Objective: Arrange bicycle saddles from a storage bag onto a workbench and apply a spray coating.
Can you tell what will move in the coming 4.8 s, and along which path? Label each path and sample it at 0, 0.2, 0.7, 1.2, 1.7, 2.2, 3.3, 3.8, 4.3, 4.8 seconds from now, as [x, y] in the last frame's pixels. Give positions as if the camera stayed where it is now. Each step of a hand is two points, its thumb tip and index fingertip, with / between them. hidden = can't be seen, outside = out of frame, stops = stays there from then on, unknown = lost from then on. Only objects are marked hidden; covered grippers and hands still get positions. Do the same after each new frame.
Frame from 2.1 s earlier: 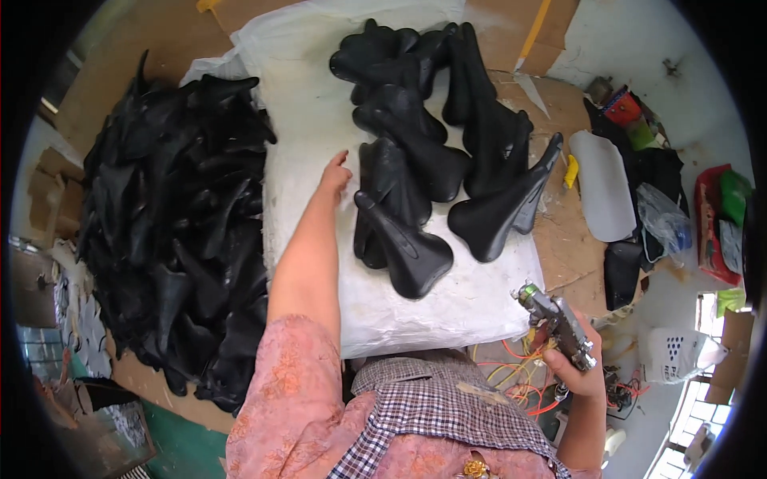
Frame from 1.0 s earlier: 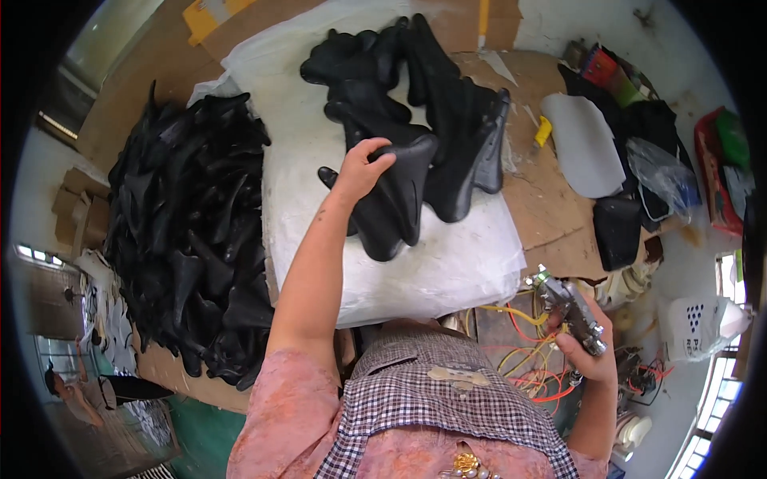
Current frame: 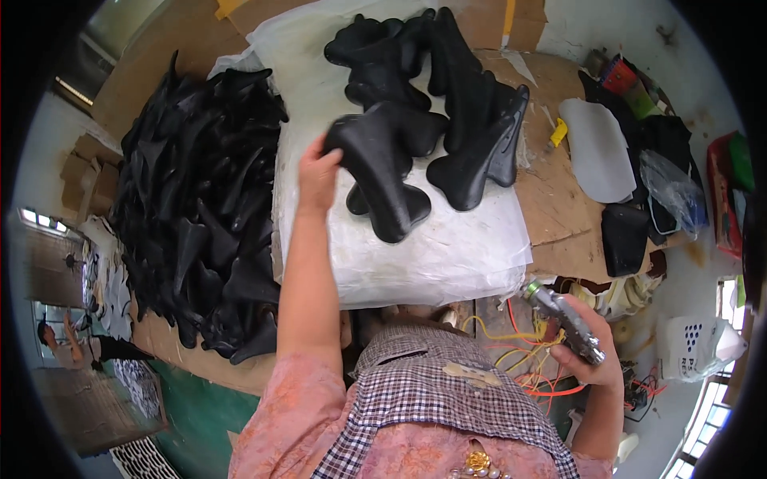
metal spray gun: [566, 321] [538, 302] [537, 298] [495, 292] [485, 284] [541, 157] [591, 212] [522, 206] [480, 214] [447, 185]
black saddle cover: [372, 162] [271, 196] [352, 202] [168, 141] hidden hidden hidden hidden hidden hidden
black saddle cover: [411, 206] [411, 206] [398, 199] [185, 115] hidden hidden hidden hidden hidden hidden
black saddle cover: [379, 145] [379, 145] [379, 145] [379, 145] [379, 145] [349, 169] [412, 117] [263, 137] [358, 138] hidden
left hand: [340, 150]/[338, 128] [238, 213]/[229, 197] [315, 203]/[310, 191] [153, 180]/[156, 169] [348, 150]/[349, 144] [341, 163]/[346, 156] [410, 112]/[410, 104] [255, 137]/[255, 127] [359, 129]/[360, 125] [219, 92]/[213, 86]
right hand: [552, 348]/[560, 298] [529, 336]/[526, 287] [527, 325]/[529, 278] [481, 322]/[489, 273] [465, 315]/[483, 260] [520, 186]/[531, 139] [577, 250]/[590, 196] [494, 241]/[521, 195] [457, 242]/[474, 201] [434, 209]/[445, 171]

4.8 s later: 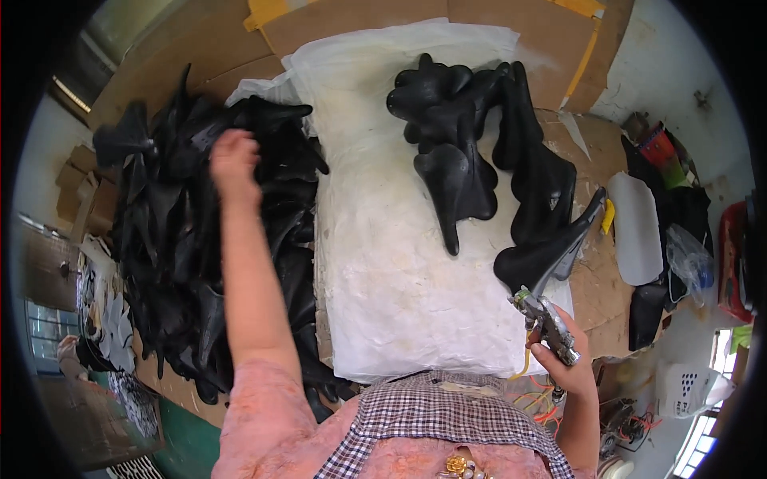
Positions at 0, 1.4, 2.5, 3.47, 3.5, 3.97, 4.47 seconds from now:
metal spray gun: [546, 326] [585, 331] [634, 259] [598, 267] [609, 264] [597, 285] [575, 285]
black saddle cover: [445, 186] [441, 235] [428, 214] hidden hidden hidden hidden
black saddle cover: [441, 122] [441, 122] [441, 122] [426, 141] [415, 144] [475, 157] [262, 55]
left hand: [250, 143]/[241, 132] [410, 243]/[416, 234] [398, 233]/[407, 214] [380, 153]/[379, 140] [369, 156]/[367, 143] [445, 153]/[446, 143] [228, 113]/[236, 108]
right hand: [533, 350]/[544, 309] [571, 355]/[581, 315] [614, 285]/[621, 237] [589, 288]/[594, 251] [593, 285]/[598, 245] [586, 305]/[589, 271] [566, 308]/[569, 271]

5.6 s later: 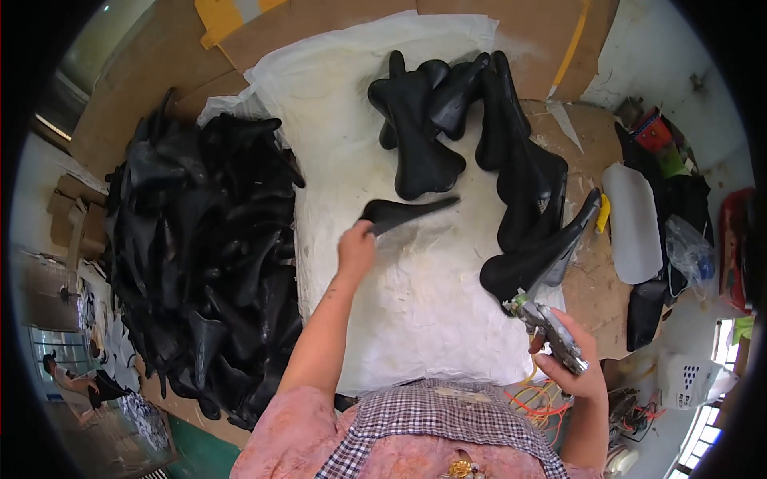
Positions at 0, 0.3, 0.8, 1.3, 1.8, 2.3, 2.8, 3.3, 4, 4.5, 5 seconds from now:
metal spray gun: [549, 332] [573, 335] [577, 277] [600, 274] [581, 291] [600, 251] [576, 291] [536, 266] [540, 219] [569, 224] [597, 245]
black saddle cover: [395, 214] [408, 213] [400, 234] [408, 182] [435, 166] [359, 198] [433, 159] hidden hidden hidden hidden
black saddle cover: [425, 164] [425, 164] [425, 164] [425, 164] [435, 207] [381, 233] [444, 196] hidden hidden hidden hidden
black saddle cover: hidden hidden hidden hidden hidden [401, 91] [401, 91] [401, 91] [388, 113] [356, 146] [428, 147]
left hand: [374, 237]/[375, 228] [386, 218]/[394, 206] [380, 243]/[386, 227] [385, 174]/[395, 169] [425, 179]/[432, 168] [344, 215]/[354, 196] [421, 167]/[430, 160] [190, 170]/[203, 167] [388, 102]/[395, 96] [329, 145]/[336, 137] [412, 145]/[414, 140]
right hand: [537, 360]/[546, 313] [555, 368]/[568, 315] [558, 310]/[572, 252] [577, 312]/[593, 247] [564, 323]/[577, 270] [577, 280]/[592, 228] [562, 316]/[572, 273] [521, 294]/[527, 247] [525, 253]/[534, 202] [559, 257]/[566, 205] [585, 278]/[596, 228]

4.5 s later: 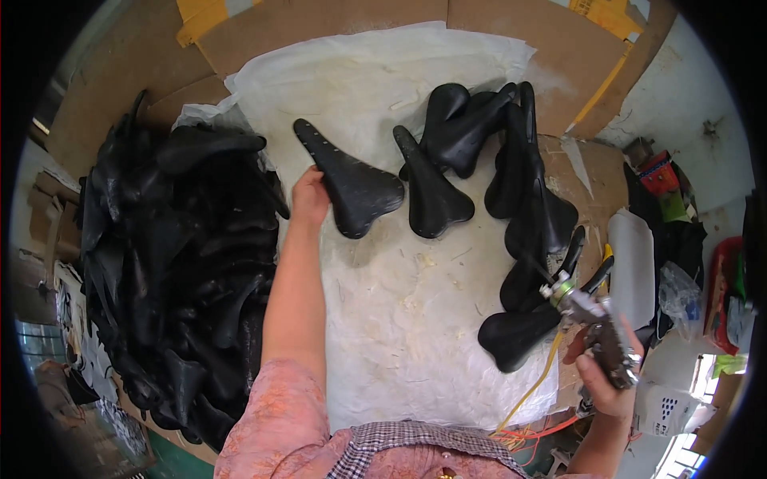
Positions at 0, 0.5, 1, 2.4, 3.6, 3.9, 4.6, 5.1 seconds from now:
metal spray gun: [596, 328] [616, 348] [644, 343] [614, 320] [568, 336] [579, 345] [563, 466] outside
black saddle cover: [355, 187] [442, 197] [419, 206] hidden hidden hidden hidden hidden
black saddle cover: [445, 104] [445, 104] [445, 104] [445, 104] [498, 117] [457, 108] hidden hidden
left hand: [319, 171]/[328, 162] [416, 180]/[419, 173] [398, 182]/[404, 174] [158, 143]/[157, 142] [472, 114]/[468, 108] [414, 109]/[413, 112] [235, 160]/[254, 146] [507, 302]/[517, 289]
right hand: [580, 364]/[596, 304] [599, 385]/[617, 326] [627, 364]/[648, 317] [597, 345]/[614, 296] [553, 362]/[565, 320] [564, 375]/[572, 332] outside/[567, 450] outside

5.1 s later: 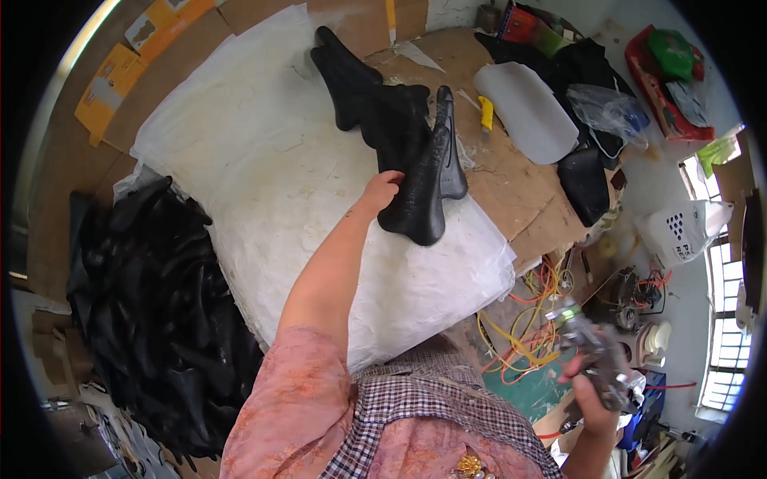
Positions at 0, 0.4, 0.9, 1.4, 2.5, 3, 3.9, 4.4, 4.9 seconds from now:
metal spray gun: [596, 353] [598, 344] [608, 298] [615, 248] [592, 227] [589, 171] [567, 103] [558, 95] [474, 59]
black saddle cover: [418, 201] [412, 212] [413, 210] [468, 151] [155, 186] hidden hidden hidden hidden
black saddle cover: [451, 165] [451, 165] [451, 165] hidden [208, 171] hidden hidden hidden hidden
black saddle cover: [392, 158] [392, 158] [392, 158] [392, 158] [392, 158] [394, 156] [346, 108] [314, 127] [271, 138]
left hand: [397, 191]/[404, 177] [394, 202]/[390, 193] [386, 206]/[387, 199] [435, 161]/[429, 151] [145, 247]/[149, 231] [377, 154]/[372, 146] [337, 126]/[332, 109] [288, 149]/[286, 133] [243, 154]/[244, 142]
right hand: [577, 382]/[595, 330] [582, 371]/[592, 320] [601, 319]/[600, 278] [621, 269]/[607, 233] [590, 251]/[579, 211] [591, 196]/[574, 156] [564, 116]/[553, 95] [567, 109]/[548, 87] [470, 78]/[465, 52]

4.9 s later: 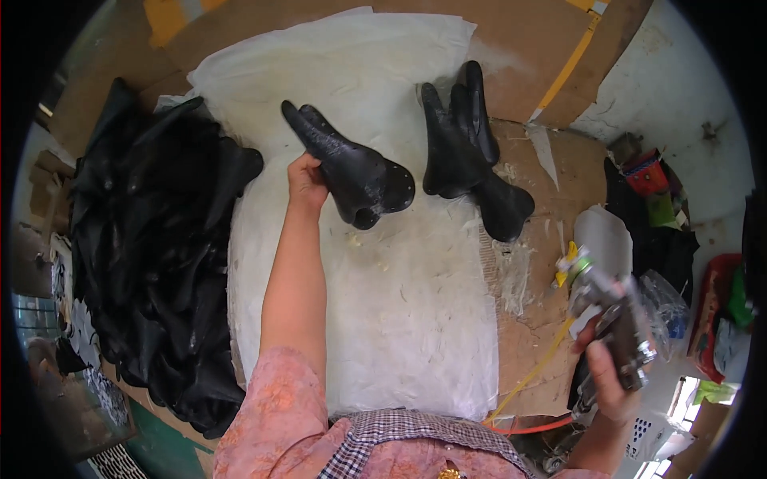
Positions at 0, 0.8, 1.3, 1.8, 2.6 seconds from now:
metal spray gun: [614, 317] [639, 331] [638, 361] [634, 336] [644, 275]
black saddle cover: [354, 174] [427, 181] [526, 235] hidden hidden
black saddle cover: [451, 156] [399, 176] hidden hidden hidden
black saddle cover: [501, 206] [501, 206] [525, 217] hidden hidden
black saddle cover: [453, 151] [453, 151] [453, 151] [453, 151] [416, 131]
left hand: [315, 159]/[323, 142] [324, 179]/[339, 155] [482, 209]/[489, 192] [175, 177]/[180, 174] [398, 125]/[406, 114]
right hand: [592, 346]/[613, 288] [631, 357]/[637, 307] [631, 384]/[641, 337] [615, 362]/[631, 312] [630, 296]/[638, 253]

